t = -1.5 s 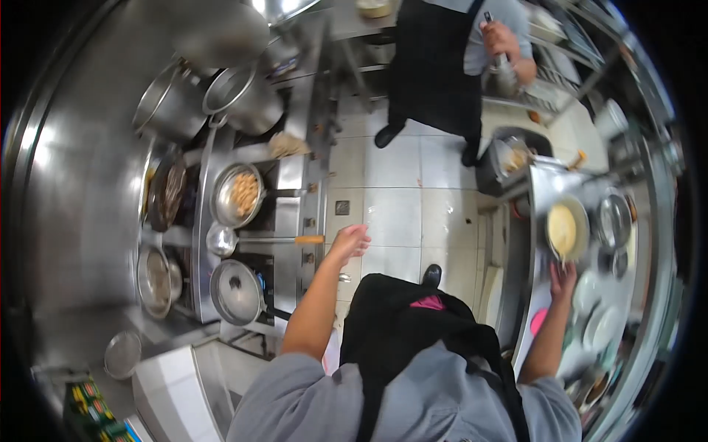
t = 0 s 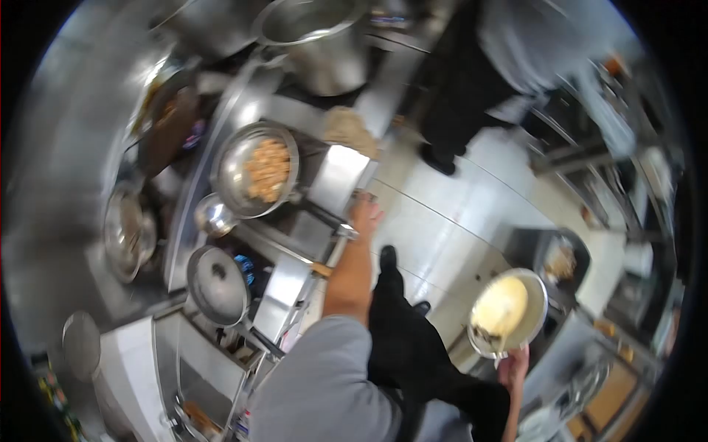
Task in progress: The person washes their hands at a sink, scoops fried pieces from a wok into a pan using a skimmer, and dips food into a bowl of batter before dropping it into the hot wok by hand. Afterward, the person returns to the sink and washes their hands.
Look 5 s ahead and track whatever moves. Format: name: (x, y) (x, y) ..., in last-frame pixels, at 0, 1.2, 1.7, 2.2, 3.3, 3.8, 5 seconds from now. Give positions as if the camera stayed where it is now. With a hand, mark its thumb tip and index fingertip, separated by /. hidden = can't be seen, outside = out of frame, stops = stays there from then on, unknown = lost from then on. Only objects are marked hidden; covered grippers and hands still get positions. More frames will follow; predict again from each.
metal bowl of yellow batter: (508, 313) (419, 280) (368, 221) (379, 202) (324, 222) (332, 220) (335, 221)
left hand: (367, 193)/(369, 195) (405, 286)/(403, 280) (378, 231)/(380, 217) (390, 245)/(387, 240) (324, 220)/(321, 211) (317, 239)/(308, 231) (318, 225)/(313, 223)
right hand: (513, 344)/(517, 326) (456, 298)/(460, 296) (421, 237)/(416, 228) (427, 205)/(420, 199) (381, 225)/(371, 212) (388, 224)/(380, 214) (394, 212)/(400, 207)

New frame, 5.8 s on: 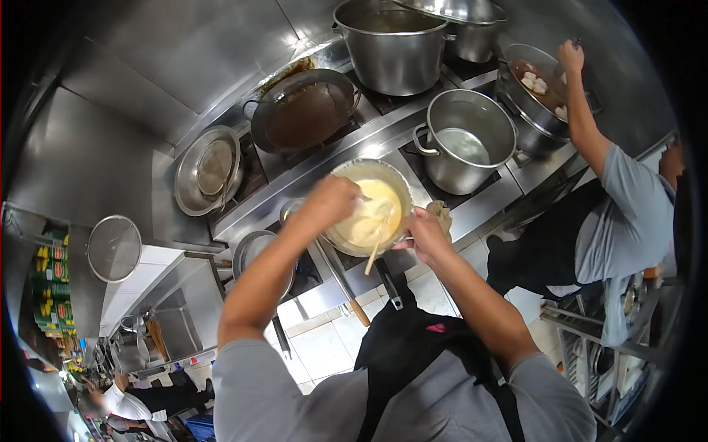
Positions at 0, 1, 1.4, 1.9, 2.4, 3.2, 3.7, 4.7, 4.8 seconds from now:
metal bowl of yellow batter: (366, 207) (347, 146) (374, 182) (380, 188) (376, 188) (377, 189) (384, 211) (366, 192) (357, 180)
battered food piece: (365, 200) (299, 82) (314, 107) (323, 124) (307, 109) (313, 119) stops
battered food piece: hidden hidden hidden hidden hidden hidden hidden (350, 188) (342, 161)
left hand: (352, 198)/(355, 196) (288, 68)/(288, 67) (311, 104)/(311, 104) (322, 126)/(322, 124) (325, 129)/(325, 131) (365, 186)/(368, 184) (381, 202)/(373, 198) (342, 174)/(344, 167) (324, 145)/(324, 141)
right hand: (402, 220)/(397, 214) (377, 159)/(373, 155) (404, 195)/(400, 191) (409, 201)/(405, 197) (405, 201)/(401, 197) (406, 205)/(403, 201) (411, 226)/(409, 222) (395, 204)/(391, 199) (388, 193)/(382, 186)

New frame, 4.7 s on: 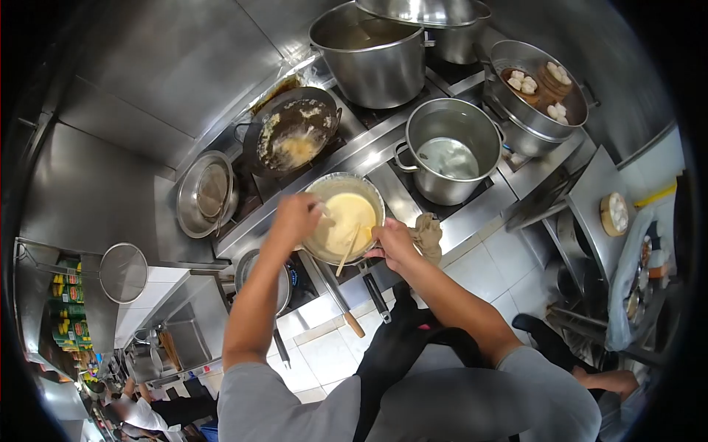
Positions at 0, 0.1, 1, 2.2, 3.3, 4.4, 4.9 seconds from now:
metal bowl of yellow batter: (342, 218) (333, 205) (356, 188) (360, 194) (333, 170) (353, 197) (357, 195)
wooden chopsticks: (347, 252) (347, 252) (347, 252) (347, 252) (271, 123) (275, 142) (290, 129)
battered food piece: (325, 215) (315, 191) (295, 114) (309, 125) hidden hidden hidden
left hand: (317, 202)/(318, 195) (297, 177)/(298, 172) (291, 110)/(291, 109) (326, 136)/(326, 138) (270, 122)/(273, 122) (270, 139)/(267, 141) (292, 125)/(292, 127)
right hand: (370, 228)/(367, 222) (363, 217)/(359, 210) (381, 202)/(379, 198) (384, 209)/(381, 204) (359, 184)/(357, 177) (380, 210)/(376, 204) (384, 209)/(380, 202)

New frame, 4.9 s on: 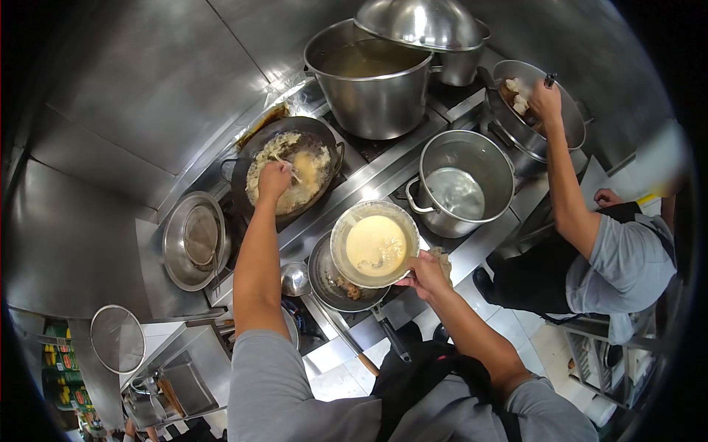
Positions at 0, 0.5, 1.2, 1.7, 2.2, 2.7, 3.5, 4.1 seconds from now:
metal bowl of yellow batter: (374, 244) (375, 243) (371, 241) (359, 255) (358, 273) (364, 274) (364, 272) (353, 266)
wooden chopsticks: (287, 168) (290, 170) (239, 186) (375, 261) (393, 298) stops
left hand: (289, 163)/(288, 165) (283, 159)/(281, 163) (246, 179)/(245, 180) (368, 264)/(366, 260) (365, 276)/(348, 265) (361, 283)/(354, 274) (361, 255)/(348, 252) (346, 253)/(340, 250)
right hand: (405, 258)/(399, 250) (406, 258)/(400, 250) (403, 257)/(397, 248) (392, 265)/(386, 256) (388, 277)/(385, 273) (392, 281)/(389, 275) (394, 278)/(396, 278) (384, 275)/(387, 273)

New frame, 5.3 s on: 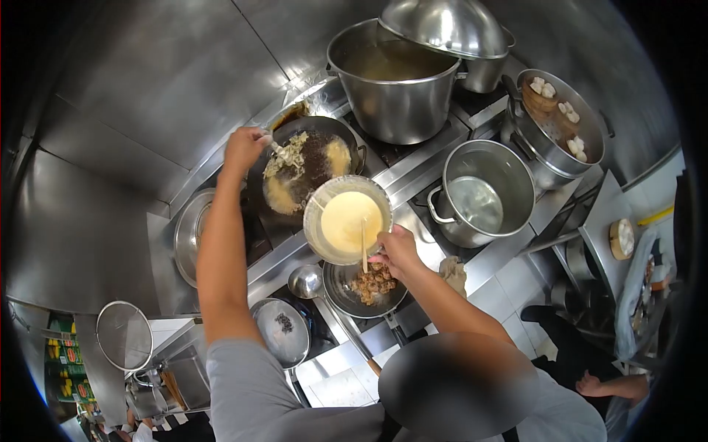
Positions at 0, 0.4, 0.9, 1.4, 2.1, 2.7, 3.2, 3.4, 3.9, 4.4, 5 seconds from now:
metal bowl of yellow batter: (347, 220) (379, 236) (385, 244) (382, 247) (368, 238) (373, 233) (387, 234) (387, 233) (382, 237) (382, 239) (391, 236)
wooden chopsticks: (364, 246) (364, 246) (364, 246) (364, 246) (381, 268) (301, 167) (307, 168) (294, 174) (278, 189) (319, 153) (278, 158)
battered food piece: (280, 150) (308, 169) (318, 186) (320, 195) (314, 187) hidden hidden hidden hidden hidden hidden
left hand: (269, 137)/(266, 136) (305, 168)/(306, 165) (321, 198)/(320, 194) (320, 203)/(321, 200) (375, 265)/(382, 259) (299, 164)/(295, 165) (304, 163)/(304, 160) (291, 166)/(289, 167) (278, 179)/(275, 180) (318, 149)/(317, 148) (287, 157)/(285, 156)
right hand: (378, 236)/(373, 228) (407, 252)/(402, 243) (414, 260)/(408, 252) (412, 262)/(406, 253) (400, 255)/(394, 245) (404, 250)/(398, 241) (415, 251)/(410, 243) (415, 252)/(409, 243) (412, 253)/(406, 244) (413, 255)/(407, 246) (420, 254)/(414, 246)

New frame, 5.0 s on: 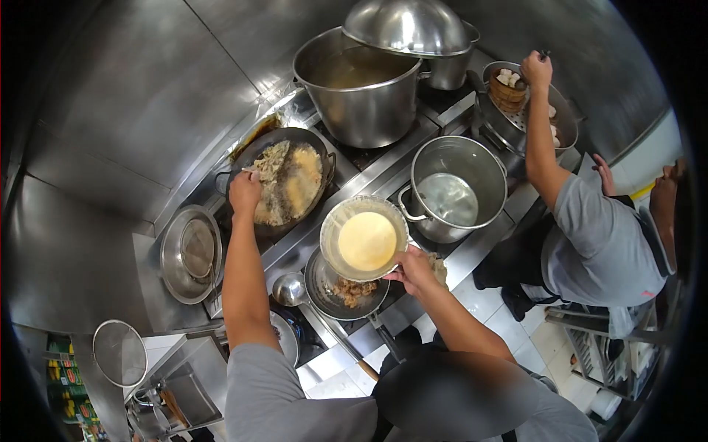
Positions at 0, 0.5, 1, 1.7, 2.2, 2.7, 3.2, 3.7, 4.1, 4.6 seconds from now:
metal bowl of yellow batter: (364, 238) (352, 233) (335, 216) (346, 202) (355, 204) (357, 205) (348, 196) (300, 193) stops
wooden chopsticks: (252, 171) (279, 187) (357, 237) stops
left hand: (259, 170)/(258, 169) (279, 189)/(282, 187) (340, 233)/(339, 209) (300, 150)/(301, 149) (297, 147)/(295, 144) (290, 140)/(287, 142) (291, 134)/(295, 133) (283, 204)/(286, 189) (250, 200)/(252, 196) (247, 190)/(246, 191)
right hand: (393, 253)/(387, 245) (384, 248)/(378, 241) (366, 230)/(361, 223) (374, 219)/(374, 217) (383, 222)/(380, 218) (384, 222)/(382, 218) (374, 213)/(374, 210) (327, 204)/(324, 198) (323, 200)/(322, 196) (323, 197)/(321, 192)

